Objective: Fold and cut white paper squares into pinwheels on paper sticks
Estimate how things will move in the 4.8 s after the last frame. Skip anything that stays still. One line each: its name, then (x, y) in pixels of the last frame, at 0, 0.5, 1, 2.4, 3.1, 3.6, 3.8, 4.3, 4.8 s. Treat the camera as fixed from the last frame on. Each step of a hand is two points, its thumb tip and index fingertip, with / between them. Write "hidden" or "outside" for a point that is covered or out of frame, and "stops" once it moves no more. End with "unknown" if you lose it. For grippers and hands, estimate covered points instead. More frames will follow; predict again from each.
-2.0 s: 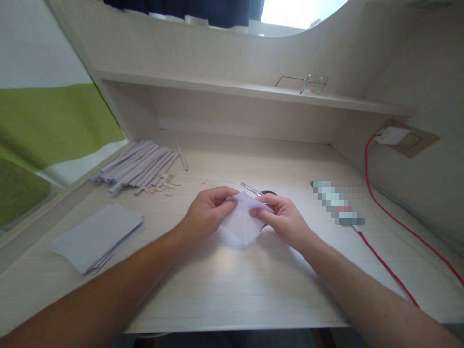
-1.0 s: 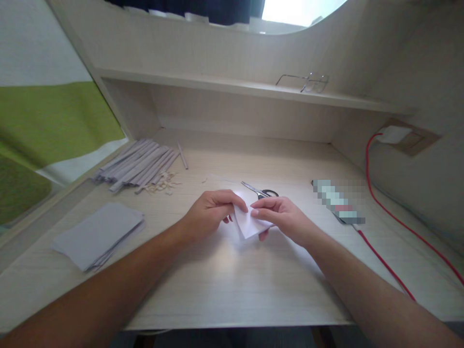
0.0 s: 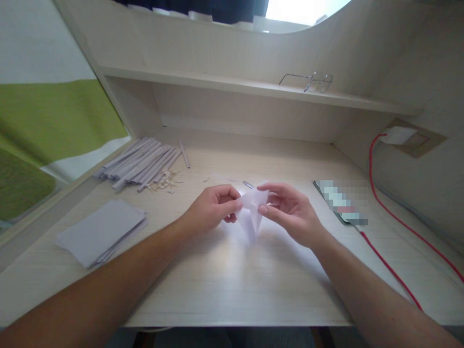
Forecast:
folded white paper: (252, 211) (240, 218) (246, 216) (244, 217) (242, 204) (247, 208) (251, 207) (250, 194) (247, 184)
left hand: (247, 203)/(241, 205) (247, 202)/(245, 205) (248, 202)/(249, 205) (247, 204)/(245, 208) (240, 193)/(237, 196) (244, 197)/(240, 203) (247, 198)/(243, 205) (242, 190)/(237, 198) (236, 187)/(232, 191)
right hand: (260, 208)/(260, 188) (255, 214)/(253, 214) (255, 208)/(260, 215) (253, 209)/(258, 207) (262, 198)/(264, 200) (268, 193)/(271, 198) (261, 198)/(259, 204) (249, 212)/(248, 217) (247, 213)/(251, 224)

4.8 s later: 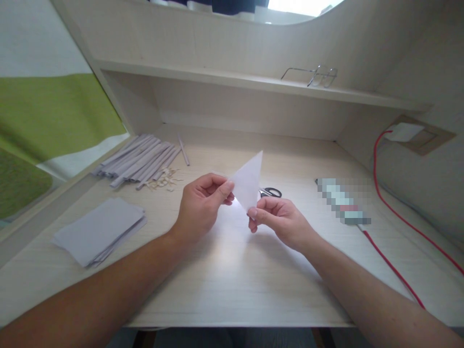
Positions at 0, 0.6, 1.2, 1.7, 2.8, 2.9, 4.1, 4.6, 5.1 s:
folded white paper: (248, 182) (256, 205) (253, 210) (252, 197) (251, 225) (252, 224) (250, 219) (244, 195) (237, 189)
left hand: (237, 185)/(233, 189) (249, 200)/(245, 207) (250, 203)/(245, 213) (245, 194)/(238, 205) (250, 219)/(239, 229) (251, 218)/(240, 229) (254, 218)/(246, 232) (249, 204)/(250, 203) (242, 190)/(240, 199)
right hand: (248, 212)/(253, 223) (267, 192)/(261, 200) (260, 201)/(257, 214) (251, 211)/(249, 226) (257, 205)/(262, 220) (259, 201)/(261, 216) (266, 187)/(261, 193) (275, 206)/(276, 208) (266, 202)/(264, 203)

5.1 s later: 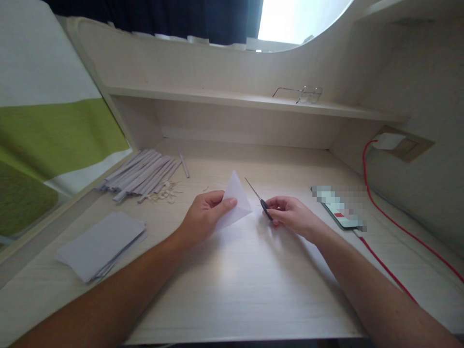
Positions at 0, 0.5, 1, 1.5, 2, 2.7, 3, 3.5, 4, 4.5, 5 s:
folded white paper: (235, 200) (231, 196) (230, 197) (227, 195) (228, 196) (227, 202) (230, 209) (231, 208) (233, 214) (235, 220) (234, 222)
black-handled scissors: (262, 202) (257, 208) (255, 213) stops
left hand: (239, 201)/(238, 210) (236, 200)/(234, 206) (237, 201)/(235, 209) (235, 199)/(230, 209) (236, 200)/(231, 210) (235, 194)/(229, 211) (238, 199)/(232, 215) (232, 193)/(226, 211) (237, 198)/(227, 215) (238, 203)/(225, 220) (239, 205)/(226, 221)
right hand: (263, 212)/(262, 213) (252, 227)/(255, 224) (250, 233)/(260, 228) (248, 237)/(261, 231) (247, 237)/(261, 232) (247, 235)/(263, 235) (246, 236)/(262, 235) (247, 234)/(263, 236) stops

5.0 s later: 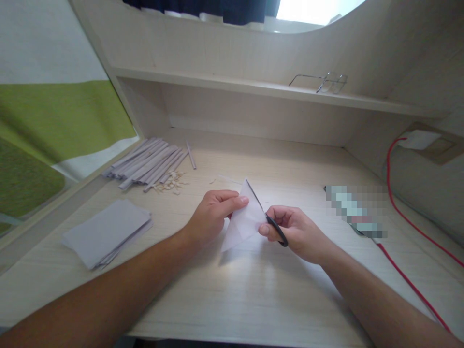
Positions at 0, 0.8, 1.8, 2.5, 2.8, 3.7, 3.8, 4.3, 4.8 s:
folded white paper: (244, 218) (245, 226) (258, 198) (265, 199) (267, 195) (254, 245) (258, 249) (248, 241) (255, 184)
black-handled scissors: (265, 213) (265, 212) (286, 195) (296, 190) (291, 194) (278, 204) (274, 207) (284, 201) (301, 193)
left hand: (249, 200)/(235, 217) (257, 208)/(238, 225) (265, 220)/(253, 234) (250, 212)/(241, 223) (251, 198)/(245, 204) (250, 234)/(247, 237) (252, 237)/(244, 239) (259, 218)/(254, 223) (250, 195)/(245, 206)
right hand: (256, 229)/(272, 234) (256, 226)/(268, 233) (266, 209)/(271, 213) (273, 202)/(278, 207) (269, 207)/(270, 211) (260, 224)/(261, 219) (258, 226)/(260, 220) (263, 217)/(269, 220) (277, 202)/(281, 206)

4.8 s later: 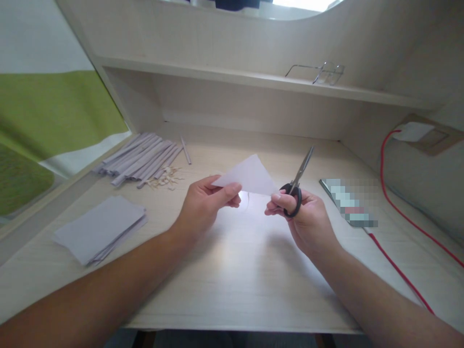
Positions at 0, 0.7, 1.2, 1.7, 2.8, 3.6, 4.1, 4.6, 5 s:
folded white paper: (250, 177) (234, 175) (216, 165) (216, 164) (216, 169) (220, 173) (221, 175) (227, 181) (227, 181)
black-handled scissors: (295, 186) (272, 196) (259, 207) stops
left hand: (244, 188)/(240, 199) (242, 183)/(237, 197) (233, 175)/(229, 175) (235, 178)/(228, 176) (237, 181)/(233, 186) (241, 184)/(235, 192) (242, 185)/(237, 192) (247, 192)/(241, 198) (247, 192)/(241, 199)
right hand: (272, 195)/(276, 198) (254, 210)/(259, 216) (249, 223)/(257, 233) (248, 224)/(267, 236) (247, 226)/(270, 236) (246, 225)/(266, 235) stops

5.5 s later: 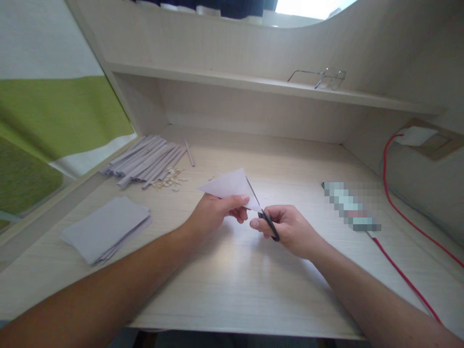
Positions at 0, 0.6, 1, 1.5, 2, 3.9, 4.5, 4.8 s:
folded white paper: (233, 187) (237, 190) (238, 191) (234, 192) (231, 194) (258, 287) (261, 296) (262, 303)
black-handled scissors: (262, 210) (263, 209) (263, 208) (273, 199) (275, 207) (300, 231) stops
left hand: (252, 199)/(247, 208) (255, 203)/(248, 213) (254, 206)/(248, 213) (243, 207)/(238, 208) (229, 212)/(231, 208) unknown
right hand: (248, 223)/(267, 234) (249, 221)/(267, 233) (248, 226)/(266, 233) (262, 212)/(276, 218) (284, 215)/(281, 211) (283, 287)/(272, 239) (291, 310)/(275, 256) (291, 314)/(275, 266)

